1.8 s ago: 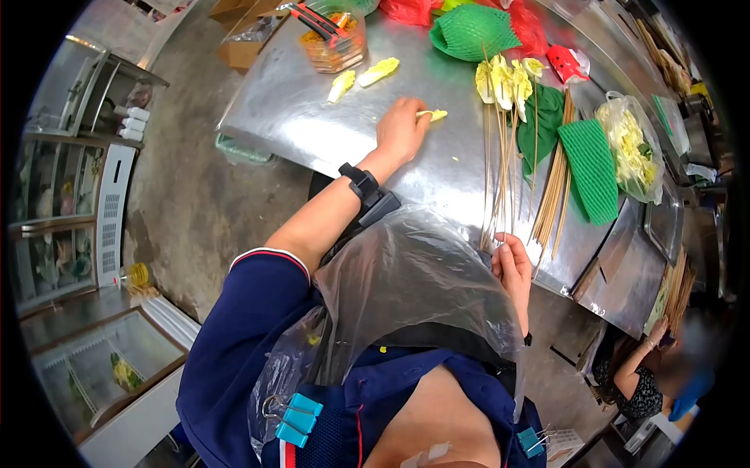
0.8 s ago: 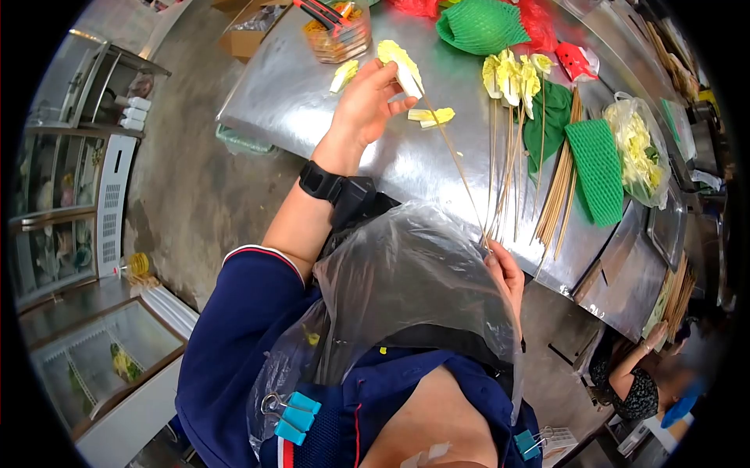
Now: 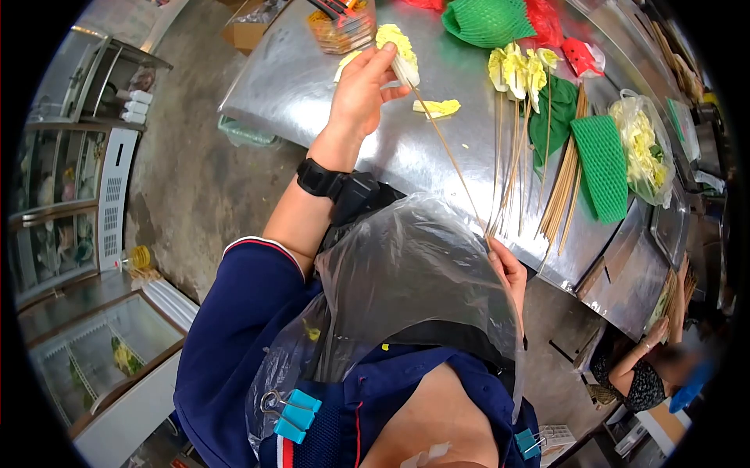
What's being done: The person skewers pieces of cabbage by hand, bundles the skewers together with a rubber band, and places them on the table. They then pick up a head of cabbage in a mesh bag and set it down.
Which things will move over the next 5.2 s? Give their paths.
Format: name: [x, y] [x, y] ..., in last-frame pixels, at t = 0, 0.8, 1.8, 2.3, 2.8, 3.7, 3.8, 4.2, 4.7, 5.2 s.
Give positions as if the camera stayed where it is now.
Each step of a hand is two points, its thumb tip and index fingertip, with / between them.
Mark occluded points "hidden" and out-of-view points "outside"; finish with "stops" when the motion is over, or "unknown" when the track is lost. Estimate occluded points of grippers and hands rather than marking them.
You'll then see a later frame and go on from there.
large yellow cabbage leaf: [398, 54] [415, 76] [451, 125] [478, 153] [476, 151] [459, 154] [458, 152] [467, 153] [457, 160] [444, 164]
small yellow cabbage leaf: [425, 105] hidden hidden hidden [435, 97] [420, 87] [423, 94] [425, 95] [412, 110] [426, 116]
bamboo skewer: [451, 156] [456, 161] [456, 163] [479, 172] [477, 169] [463, 172] [462, 171] [466, 163] [458, 172] [448, 182]
left hand: [390, 48]/[402, 50] [408, 65]/[412, 72] [449, 114]/[453, 120] [451, 118]/[450, 115] [434, 99]/[438, 100] [421, 80]/[434, 87] [427, 89]/[437, 94] [430, 111]/[437, 104] [408, 116]/[403, 112] [406, 105]/[411, 110]
right hand: [490, 255]/[488, 241] [488, 253]/[480, 240] [484, 252]/[475, 240] [492, 243]/[483, 229] [491, 242]/[483, 227] [484, 245]/[479, 232] [483, 244]/[478, 230] [487, 242]/[479, 228] [482, 241]/[472, 230] [477, 245]/[466, 235]

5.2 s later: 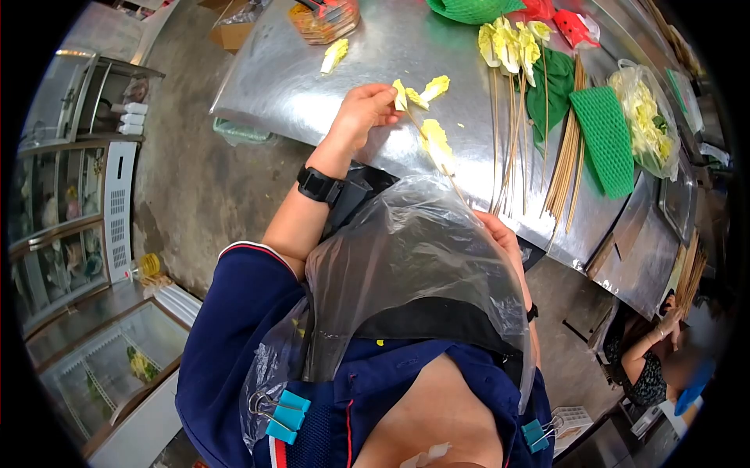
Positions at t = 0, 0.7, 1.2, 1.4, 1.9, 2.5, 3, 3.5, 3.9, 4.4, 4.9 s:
large yellow cabbage leaf: [437, 145] [445, 141] [478, 129] [478, 128] [476, 130] [460, 130] [443, 140] stops
small yellow cabbage leaf: [416, 98] [416, 98] [416, 98] [412, 93] [414, 90] [410, 74] [411, 65] [405, 64] [406, 66] [408, 70] [420, 79]
small cabbage stem piece: [400, 96] [395, 89] [383, 68] [373, 65] stops
bamboo skewer: [444, 164] [444, 153] [480, 148] [482, 149] [479, 148] [468, 152] [457, 152] stops
left hand: [394, 88]/[400, 93] [395, 87]/[399, 91] [391, 79]/[377, 72] [416, 102]/[401, 100] [424, 102]/[400, 103] [414, 85]/[411, 85] [408, 70]/[414, 70] [406, 62]/[409, 68] [407, 62]/[408, 69] [412, 69]/[414, 70] [421, 71]/[423, 81]
right hand: [479, 227]/[467, 217] [481, 224]/[473, 212] [496, 220]/[490, 205] [496, 220]/[489, 206] [496, 219]/[489, 206] [492, 222]/[486, 209] [487, 224]/[482, 207] stops

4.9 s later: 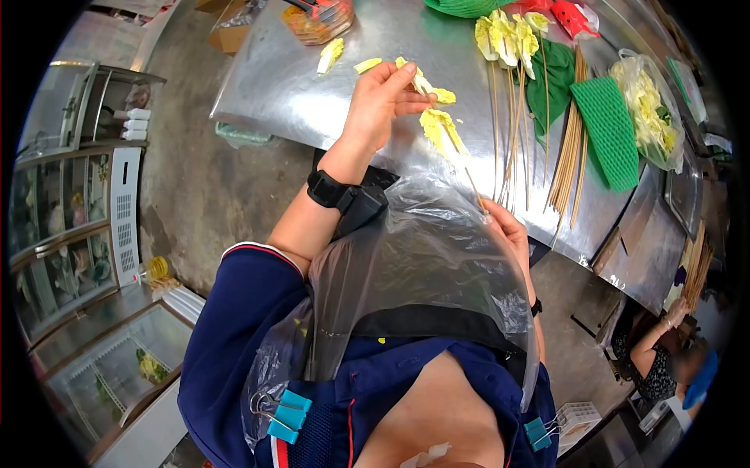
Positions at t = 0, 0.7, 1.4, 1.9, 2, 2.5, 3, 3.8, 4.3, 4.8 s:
large yellow cabbage leaf: [443, 133] [434, 137] [437, 138] [437, 140] [435, 139] [437, 140] [438, 138] [450, 134] [517, 59] hidden
small yellow cabbage leaf: [414, 76] [394, 67] [400, 71] [402, 73] [400, 74] [408, 86] [417, 95] [434, 95] hidden hidden
bamboo skewer: [457, 149] [449, 149] [451, 150] [450, 150] [451, 151] [453, 152] [453, 151] [462, 148] [527, 112] [520, 101]
left hand: [414, 67]/[417, 78] [392, 59]/[394, 63] [399, 67]/[403, 69] [404, 72]/[404, 73] [402, 74]/[403, 75] [407, 83]/[408, 88] [416, 92]/[418, 97] [444, 107]/[450, 102] [396, 85]/[394, 80] [382, 117]/[382, 114]
right hand: [487, 218]/[480, 201] [487, 220]/[479, 205] [487, 220]/[480, 205] [486, 218]/[479, 204] [485, 218]/[479, 203] [484, 222]/[478, 206] [484, 220]/[477, 205] [486, 214]/[479, 198] [539, 192]/[538, 172] [525, 157]/[528, 139]

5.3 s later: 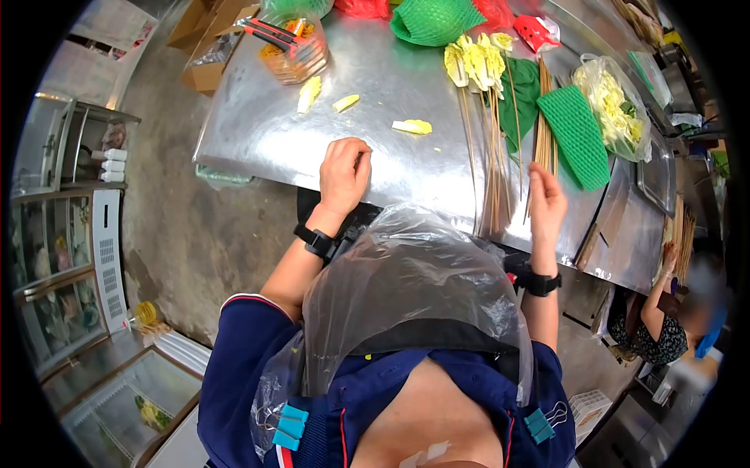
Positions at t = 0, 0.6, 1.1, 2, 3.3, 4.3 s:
yellow cabbage leaf with white stem: [309, 94] [309, 94] [299, 87] [376, 101] [380, 107] [489, 132]
bamboo skewer: hidden hidden [551, 139] [446, 165] [434, 172] [493, 170]
left hand: [366, 155]/[367, 151] [303, 122]/[303, 120] [307, 96]/[302, 93] [375, 96]/[384, 96] [372, 93]/[384, 99] [407, 131]/[401, 125]
right hand: [534, 175]/[533, 165] [555, 180]/[557, 185] [551, 185]/[555, 178] [494, 250]/[493, 231] [483, 251]/[478, 238] [505, 238]/[498, 225]

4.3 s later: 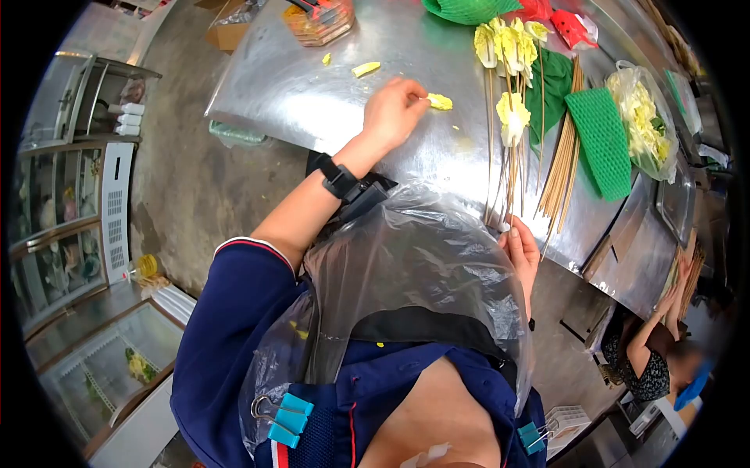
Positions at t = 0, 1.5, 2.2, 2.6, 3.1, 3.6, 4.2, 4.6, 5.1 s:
small yellow cabbage leaf: [438, 102] [407, 53] [407, 70] [425, 78] [436, 72] [433, 63] hidden hidden hidden
yellow cabbage leaf with white stem: [512, 118] [446, 126] [444, 129] [449, 123] [457, 116] [454, 103] hidden hidden hidden
bamboo skewer: [511, 158] [458, 152] [459, 155] [462, 146] [467, 141] [467, 135] [535, 100] hidden hidden
left hand: [426, 103]/[420, 97] [411, 62]/[410, 63] [403, 57]/[406, 70] [427, 71]/[427, 86] [436, 83]/[439, 85] [432, 77]/[433, 75] [403, 109]/[400, 109] stops
right hand: [514, 231]/[508, 217] [488, 232]/[485, 217] [488, 232]/[486, 216] [489, 228]/[488, 212] [491, 226]/[489, 209] [498, 230]/[495, 214] [535, 169]/[539, 150] [515, 164]/[533, 144] [521, 167]/[535, 145]

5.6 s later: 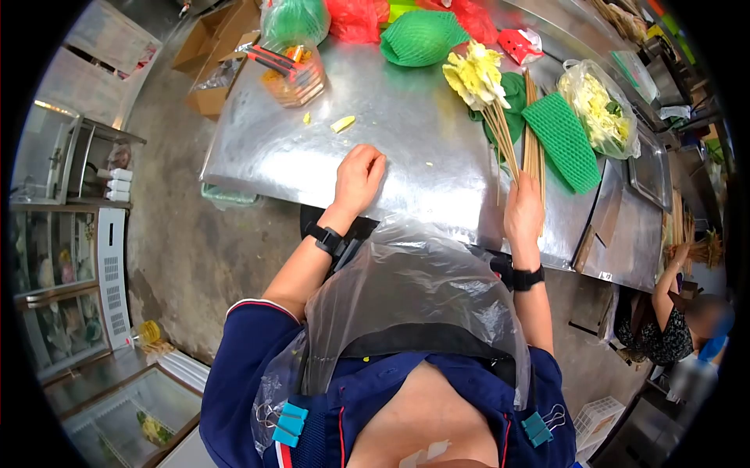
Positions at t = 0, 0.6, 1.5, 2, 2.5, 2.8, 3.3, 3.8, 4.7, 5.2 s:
bunch of cabbage skewers: [490, 115] [415, 75] [390, 86] [279, 98] [229, 114] [216, 130] [269, 95] [337, 80] [389, 87] [398, 88]
left hand: [383, 159]/[378, 162] [450, 95]/[449, 119] [422, 123]/[404, 154] [309, 104]/[322, 140] [277, 139]/[293, 175] [256, 158]/[269, 194] [298, 161]/[299, 199] [357, 164]/[350, 208] [390, 168]/[375, 201] [386, 165]/[381, 200]
right hand: [514, 187]/[518, 176] [444, 175]/[446, 157] [397, 182]/[405, 183] [376, 191]/[382, 196] [334, 209]/[337, 197] [333, 133]/[326, 116] [283, 121]/[277, 124] [348, 123]/[342, 116] [388, 116]/[373, 113] [374, 117]/[370, 108]

